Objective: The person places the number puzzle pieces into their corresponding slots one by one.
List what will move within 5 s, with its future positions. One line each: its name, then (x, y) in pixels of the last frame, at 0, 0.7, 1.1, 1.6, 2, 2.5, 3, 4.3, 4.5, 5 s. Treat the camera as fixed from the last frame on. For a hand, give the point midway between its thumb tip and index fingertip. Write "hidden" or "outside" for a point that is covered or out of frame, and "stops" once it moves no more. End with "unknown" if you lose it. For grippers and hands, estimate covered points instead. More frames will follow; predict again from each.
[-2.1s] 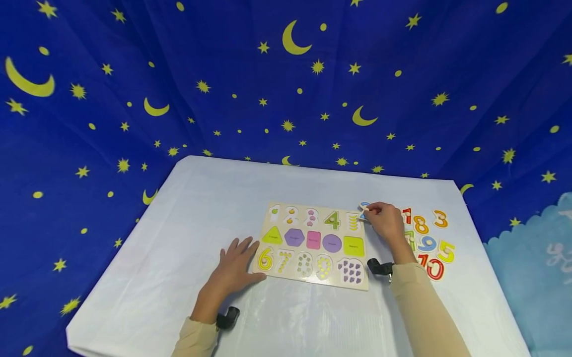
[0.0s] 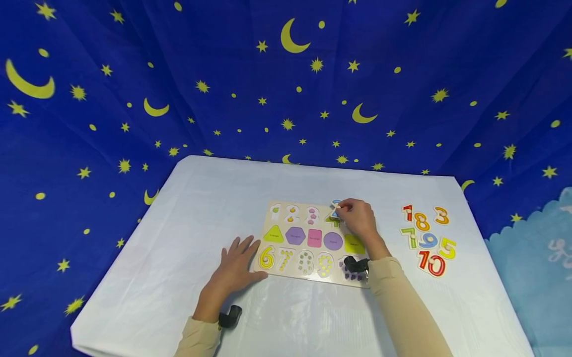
blue number 2 puzzle piece: (335, 210) (325, 210) (320, 211) (315, 212) (310, 212) (302, 214) (295, 214) stops
right hand: (338, 209) (327, 209) (321, 210) (316, 211) (311, 211) (302, 213) (295, 213) (291, 214) (292, 213) (301, 209)

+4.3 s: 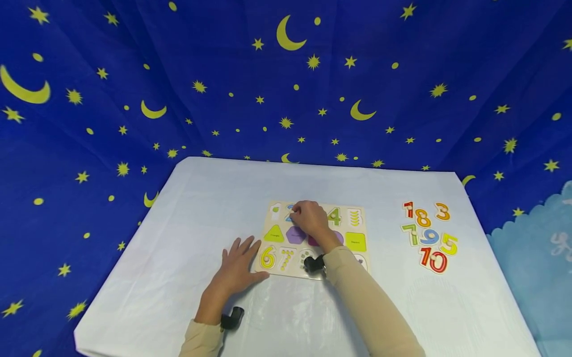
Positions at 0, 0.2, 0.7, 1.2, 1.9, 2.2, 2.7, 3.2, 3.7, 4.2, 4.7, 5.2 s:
right hand: (291, 213) (291, 213) (301, 208) (314, 209) (328, 212) (335, 213) (349, 212) (366, 215) (377, 220) (391, 224) (408, 229) (413, 233)

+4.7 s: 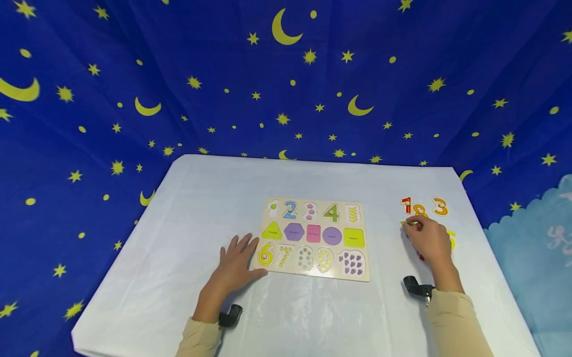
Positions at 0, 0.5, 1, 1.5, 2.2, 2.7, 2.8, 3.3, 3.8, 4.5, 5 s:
green number 7 puzzle piece: (404, 225) (408, 227) (408, 228) (401, 228) (392, 228) (385, 230) (383, 230) (376, 230) (364, 232) (348, 235) (335, 238)
right hand: (405, 225) (411, 229) (412, 229) (405, 228) (395, 228) (387, 230) (386, 230) (379, 230) (366, 232) (349, 236) (336, 237)

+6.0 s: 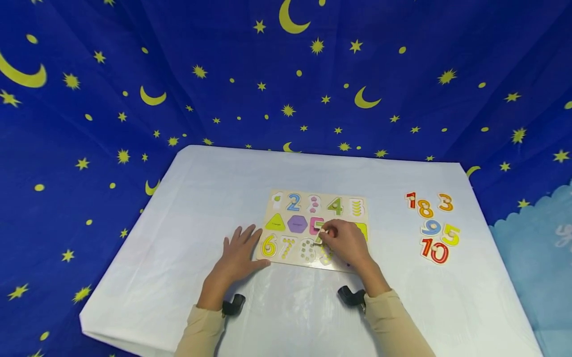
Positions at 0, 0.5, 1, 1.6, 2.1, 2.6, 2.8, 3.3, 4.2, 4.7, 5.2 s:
green number 7 puzzle piece: (318, 233) (306, 236) (294, 243) (287, 246) stops
right hand: (320, 233) (306, 237) (294, 241) (287, 247) (286, 248) (290, 246) (296, 243) (317, 237) (357, 232) (379, 233) (396, 237)

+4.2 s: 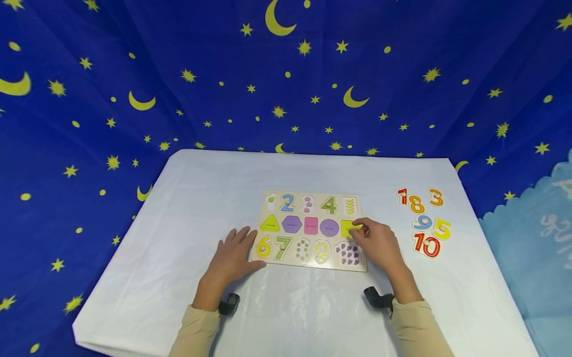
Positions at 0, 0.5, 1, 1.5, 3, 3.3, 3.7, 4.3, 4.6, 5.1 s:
red number 10 puzzle piece: (427, 245) (427, 245) (427, 245) hidden (418, 244) (415, 243) (405, 242) (392, 243) (384, 243) (372, 244)
right hand: (350, 230) (372, 230) (388, 233) (406, 240) (421, 243) (416, 242) (406, 241) (393, 242) (386, 243) (373, 244)

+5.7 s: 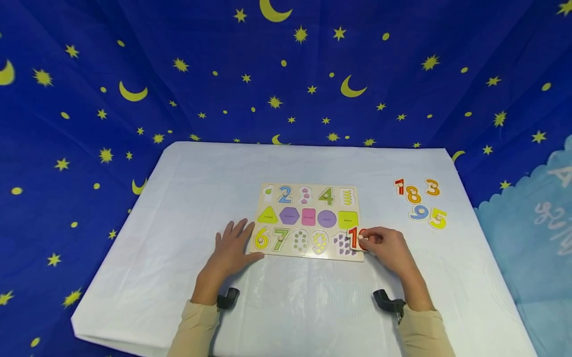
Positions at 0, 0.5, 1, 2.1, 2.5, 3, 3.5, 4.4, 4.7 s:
red number 10 puzzle piece: (359, 239) (346, 243) stops
blue number 9 puzzle piece: (419, 212) (419, 212) (419, 212) (419, 212) (419, 212) (419, 212) (418, 211) (408, 215) (403, 214)
right hand: (359, 240) (346, 243) (344, 246) (401, 223) (415, 217) (423, 211) (421, 212) (411, 213) (405, 213)

